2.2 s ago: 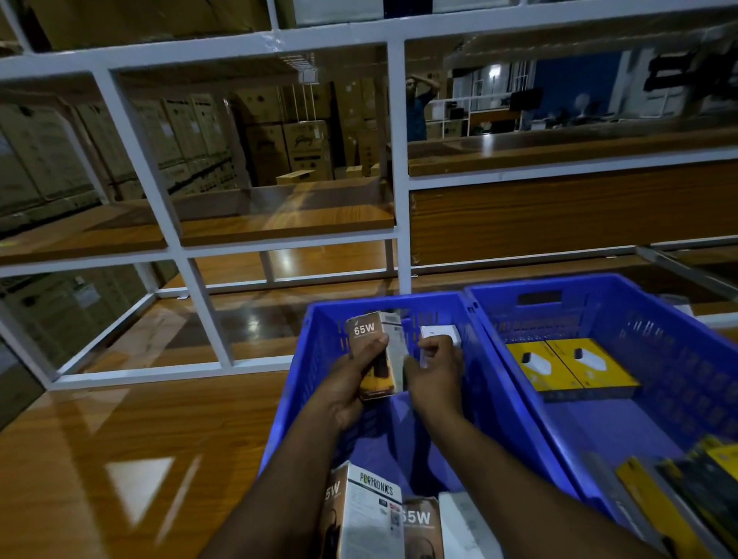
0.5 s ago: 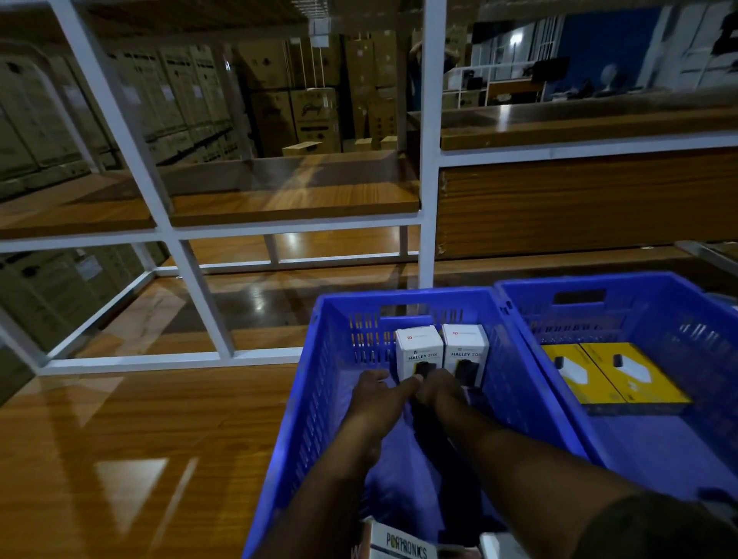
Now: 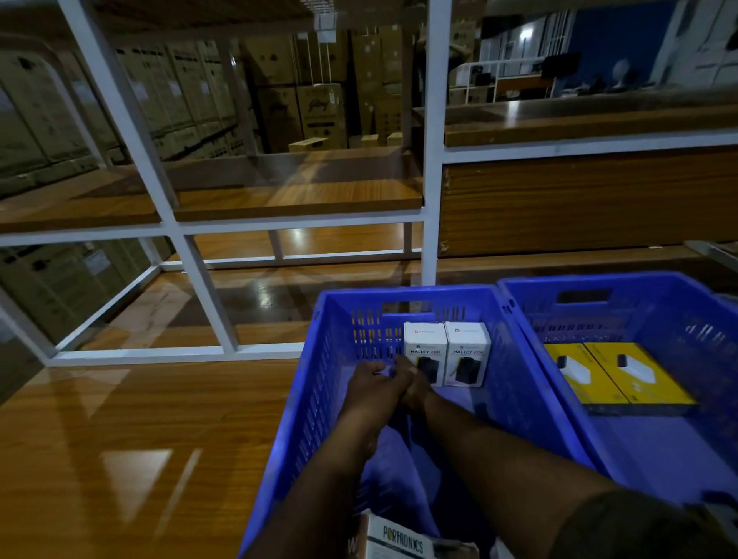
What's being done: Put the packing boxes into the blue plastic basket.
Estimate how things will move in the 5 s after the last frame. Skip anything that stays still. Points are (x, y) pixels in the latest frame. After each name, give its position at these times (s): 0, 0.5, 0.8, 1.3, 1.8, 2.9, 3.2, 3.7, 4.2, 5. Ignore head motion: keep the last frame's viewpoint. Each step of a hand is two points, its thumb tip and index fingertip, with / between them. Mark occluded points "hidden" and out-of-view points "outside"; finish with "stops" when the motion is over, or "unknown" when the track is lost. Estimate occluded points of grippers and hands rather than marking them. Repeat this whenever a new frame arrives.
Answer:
white and brown 65W charger box: (390, 541) (390, 541) outside (388, 471) (426, 397) (428, 381) (424, 375) (400, 353) (394, 378) (376, 376)
left hand: (407, 368)/(388, 362) (394, 354)/(397, 366) (390, 347)/(391, 359) (380, 346)/(383, 369) (412, 346)/(428, 379) (401, 345)/(419, 357) (405, 342)/(420, 354) (391, 357)/(399, 356) (393, 360)/(395, 362) (374, 366)/(361, 357)

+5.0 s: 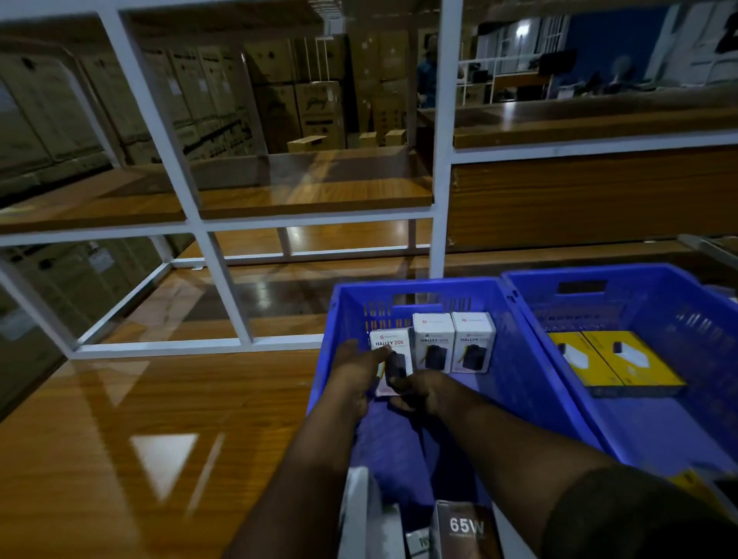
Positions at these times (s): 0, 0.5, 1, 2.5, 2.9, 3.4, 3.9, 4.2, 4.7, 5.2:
white and brown 65W charger box: (391, 361) (395, 343) stops
white and brown 65W charger box: outside outside outside outside (517, 453) (464, 378) (432, 379) (437, 380) (424, 396) (464, 399)
left hand: (390, 352)/(378, 343) (394, 348)/(376, 341) (381, 338)/(361, 332) (512, 439)/(509, 457) (508, 401)/(484, 420) (445, 346)/(462, 361) (403, 339)/(430, 349) (404, 348)/(431, 362) (400, 378)/(426, 391) (442, 400)/(456, 416)
right hand: (393, 389)/(396, 388) (391, 372)/(382, 370) (365, 363)/(351, 365) (488, 508)/(522, 503) (521, 384)/(522, 389) (493, 341)/(471, 342) (451, 358)/(445, 343) (460, 356)/(458, 344) (438, 417)/(436, 354) (442, 401)/(445, 394)

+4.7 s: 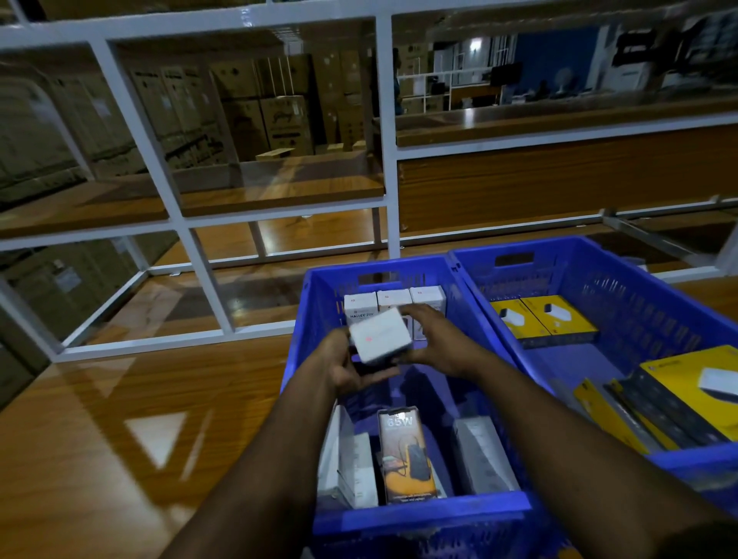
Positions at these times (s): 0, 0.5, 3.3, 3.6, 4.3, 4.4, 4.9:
white and brown 65W charger box: (381, 339) (414, 341) (427, 307) (429, 306) (432, 318) stops
left hand: (362, 331)/(384, 339) (397, 346)/(409, 358) (428, 326)/(415, 326) (421, 323)/(413, 331) (404, 316)/(403, 332) (401, 316)/(400, 332) (384, 349)/(385, 362)
right hand: (393, 357)/(390, 309) (398, 348)/(402, 346) (424, 337)/(418, 343) (423, 339)/(427, 334) (413, 361)/(406, 351) (406, 360)/(404, 359) (359, 424)/(394, 429)

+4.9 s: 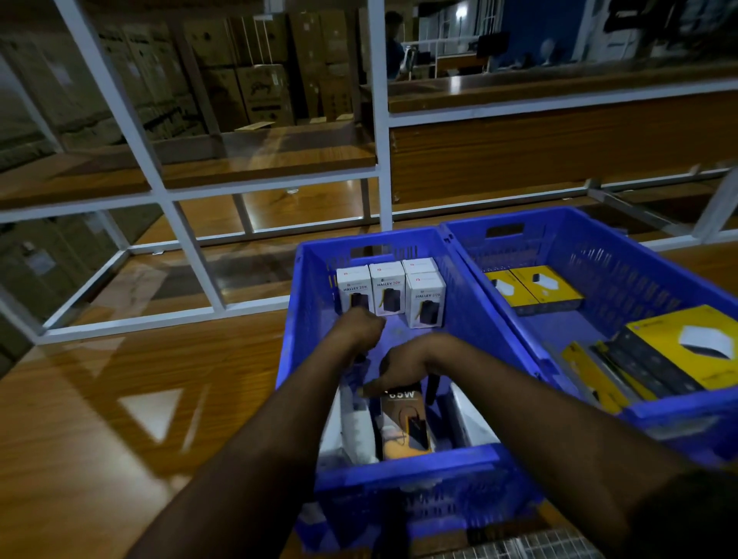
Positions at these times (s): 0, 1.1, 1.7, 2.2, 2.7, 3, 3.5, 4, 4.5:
white and brown 65W charger box: (404, 422) (394, 306) (399, 315) (386, 299) (388, 305) (384, 315) (388, 332) (393, 319) (394, 313)
left hand: (381, 319)/(382, 331) (374, 302)/(393, 309) (370, 283)/(397, 304) (372, 289)/(395, 301) (363, 284)/(390, 295) (372, 282)/(391, 292) (385, 315)/(377, 314) (378, 306)/(358, 303) (395, 324)/(391, 307)
right hand: (359, 390)/(393, 393) (416, 271)/(396, 286) (399, 277)/(399, 285) (402, 269)/(382, 285) (410, 264)/(388, 276) (387, 294)/(397, 278) (387, 347)/(391, 335) (398, 319)/(395, 321) (402, 330)/(411, 327)

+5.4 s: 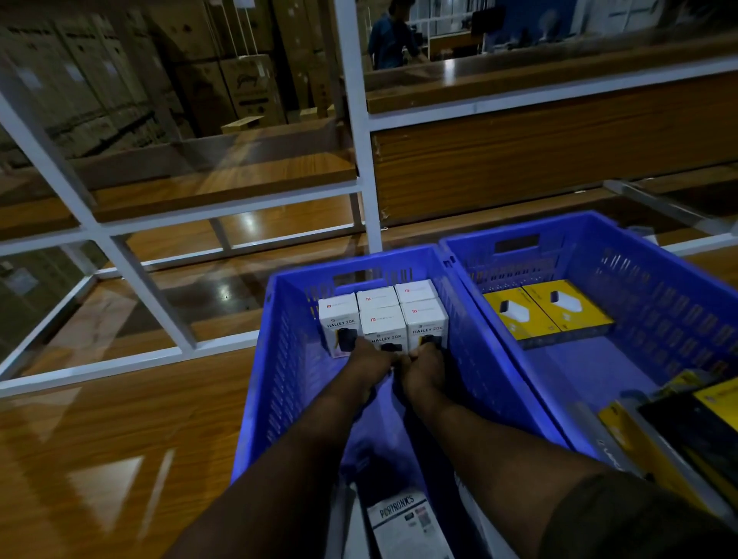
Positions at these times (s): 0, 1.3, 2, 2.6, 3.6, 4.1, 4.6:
white and brown 65W charger box: (384, 331) (387, 350) stops
white and brown 65W charger box: (339, 519) outside (372, 412) (343, 391) (351, 389) (328, 364) (337, 344)
left hand: (404, 367)/(387, 349) (325, 387)/(339, 390) (352, 376)/(361, 395) (337, 377)/(369, 385) (391, 386)/(351, 375) (368, 374)/(312, 367) (374, 351)/(333, 353)
right hand: (404, 356)/(411, 355) (293, 518)/(294, 502) (398, 379)/(376, 361) (377, 331)/(351, 337) (381, 370)/(373, 404) (367, 436)/(381, 428) (358, 455)/(370, 447)

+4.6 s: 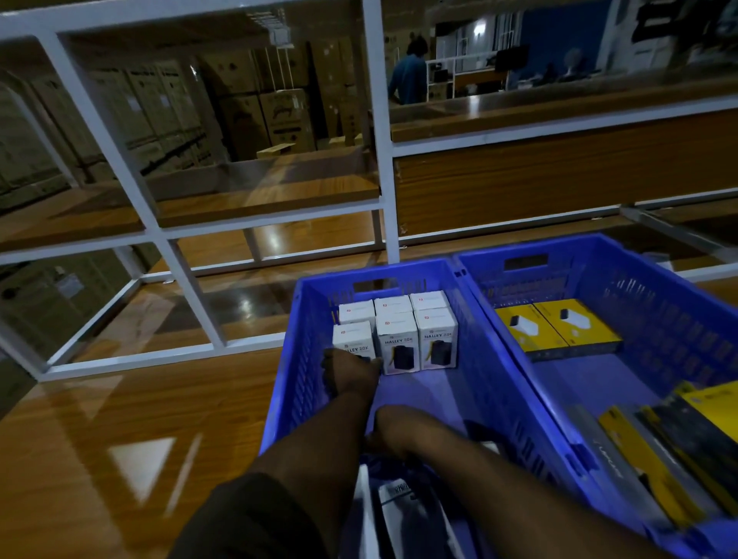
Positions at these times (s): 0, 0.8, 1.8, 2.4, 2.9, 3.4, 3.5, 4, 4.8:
white and brown 65W charger box: (489, 449) (489, 449) (489, 449) (473, 488) (419, 362) (406, 349) (409, 355) (387, 344) (418, 370)
left hand: (388, 355)/(349, 357) (373, 374)/(351, 365) (418, 427)/(410, 421) (411, 396)/(395, 395) (409, 350)/(409, 358) (399, 336)/(382, 329) (400, 335)/(381, 323) (364, 323)/(392, 326) (422, 379)/(422, 368)
right hand: (368, 441)/(380, 438) (384, 438)/(396, 425) (439, 479)/(466, 472) (424, 455)/(442, 432) (447, 330)/(438, 340) (446, 310)/(420, 341) (440, 312)/(414, 347) (389, 359)/(408, 354) (403, 389)/(446, 360)

